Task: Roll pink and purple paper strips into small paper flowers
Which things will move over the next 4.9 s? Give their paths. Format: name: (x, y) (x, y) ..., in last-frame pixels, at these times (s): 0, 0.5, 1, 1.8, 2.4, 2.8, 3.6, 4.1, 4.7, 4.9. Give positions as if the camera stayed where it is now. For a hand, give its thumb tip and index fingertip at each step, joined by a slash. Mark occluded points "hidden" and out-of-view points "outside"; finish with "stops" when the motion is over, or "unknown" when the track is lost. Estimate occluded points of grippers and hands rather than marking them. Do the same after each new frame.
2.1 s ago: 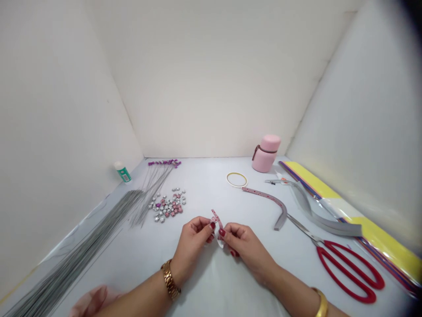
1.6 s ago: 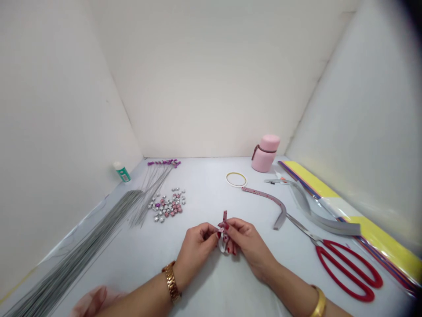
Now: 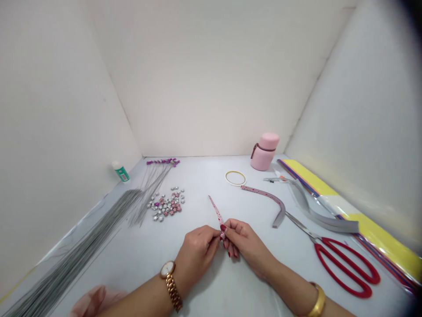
pink patterned paper strip: (220, 220) (227, 218) (229, 214) (233, 210) (231, 216) (235, 213) (226, 211) (227, 214) stops
left hand: (219, 237)/(227, 242) (221, 235)/(225, 244) (223, 235)/(227, 240) (221, 238)/(226, 245) (219, 236)/(228, 238) (225, 234)/(227, 235) (221, 231)/(224, 233) (221, 230)/(223, 237) stops
right hand: (223, 223)/(225, 236) (224, 222)/(226, 233) (225, 224)/(227, 233) (228, 219)/(229, 229) (223, 220)/(225, 232) (225, 225)/(227, 236) (223, 220)/(224, 233) stops

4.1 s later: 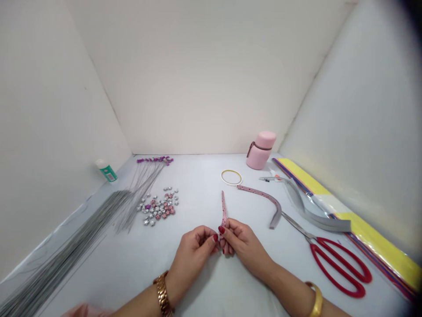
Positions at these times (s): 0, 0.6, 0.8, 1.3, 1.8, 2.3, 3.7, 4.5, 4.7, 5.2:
pink patterned paper strip: (224, 217) (223, 218) (222, 219) (213, 220) (210, 218) (216, 230) (209, 257) (218, 232) stops
left hand: (218, 235)/(220, 243) (218, 238)/(221, 245) (217, 236)/(220, 244) (220, 237)/(222, 247) (209, 234)/(218, 225) (212, 235)/(215, 241) (220, 235)/(221, 237) (218, 232)/(217, 238) (217, 233)/(216, 240) (216, 231)/(217, 242)
right hand: (220, 225)/(222, 238) (221, 224)/(222, 238) (224, 223)/(223, 237) (220, 230)/(221, 235) (219, 236)/(218, 241) (224, 225)/(222, 230) (221, 233)/(222, 244) (221, 234)/(221, 242) (220, 236)/(220, 244) (220, 237)/(220, 246)

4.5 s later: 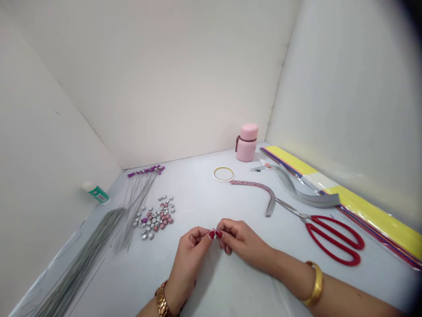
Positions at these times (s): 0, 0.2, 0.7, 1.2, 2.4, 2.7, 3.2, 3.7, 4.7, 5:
pink patterned paper strip: (215, 232) (215, 233) (214, 235) (215, 237) (218, 215) (218, 217) (212, 224) (209, 227) (213, 234) (215, 225)
right hand: (218, 233)/(220, 242) (218, 236)/(219, 244) (217, 237)/(219, 246) (217, 239)/(221, 240) (216, 236)/(217, 238) (219, 225)/(219, 227) (216, 235)/(217, 241) (216, 237)/(216, 244) (214, 236)/(217, 247) (213, 236)/(214, 248)

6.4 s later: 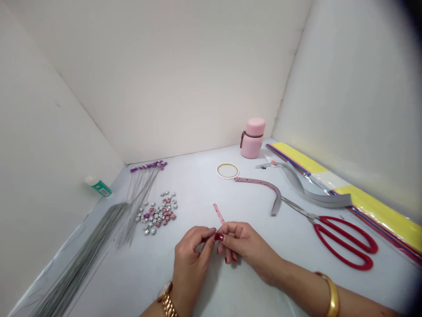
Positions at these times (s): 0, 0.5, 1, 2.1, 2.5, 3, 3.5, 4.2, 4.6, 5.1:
pink patterned paper strip: (221, 220) (221, 220) (226, 219) (221, 221) (218, 223) (216, 227) (215, 227) (218, 226) (218, 228) (217, 231)
left hand: (213, 238)/(217, 235) (213, 237)/(221, 231) (212, 230)/(218, 235) (213, 237)/(221, 231) (213, 230)/(218, 229) (210, 230)/(214, 231) (215, 236)/(221, 231) (212, 231)/(217, 232) (212, 234)/(219, 226) (214, 229)/(217, 231)
right hand: (217, 235)/(219, 244) (218, 231)/(214, 237) (217, 234)/(218, 243) (218, 232)/(215, 238) (217, 229)/(216, 242) (216, 233)/(215, 244) (218, 228)/(216, 239) (217, 233)/(216, 245) (219, 224)/(216, 237) (219, 227)/(217, 242)

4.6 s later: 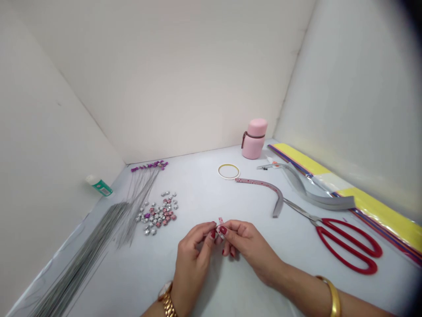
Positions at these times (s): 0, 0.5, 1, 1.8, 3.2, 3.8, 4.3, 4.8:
right hand: (220, 225)/(217, 239) (220, 228)/(218, 244) (217, 231)/(217, 244) (218, 231)/(219, 242) (217, 232)/(217, 244) (220, 227)/(218, 238) (218, 233)/(219, 243) (218, 234)/(218, 244)

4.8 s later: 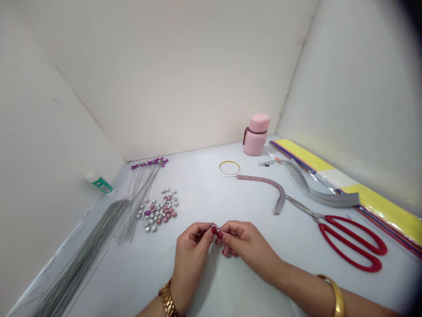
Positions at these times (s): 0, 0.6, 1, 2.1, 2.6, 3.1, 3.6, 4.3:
right hand: (218, 232)/(218, 242) (219, 227)/(214, 235) (218, 229)/(218, 241) (218, 230)/(218, 242) (218, 230)/(221, 239) (220, 227)/(221, 232) (221, 225)/(222, 230) (222, 226)/(224, 229)

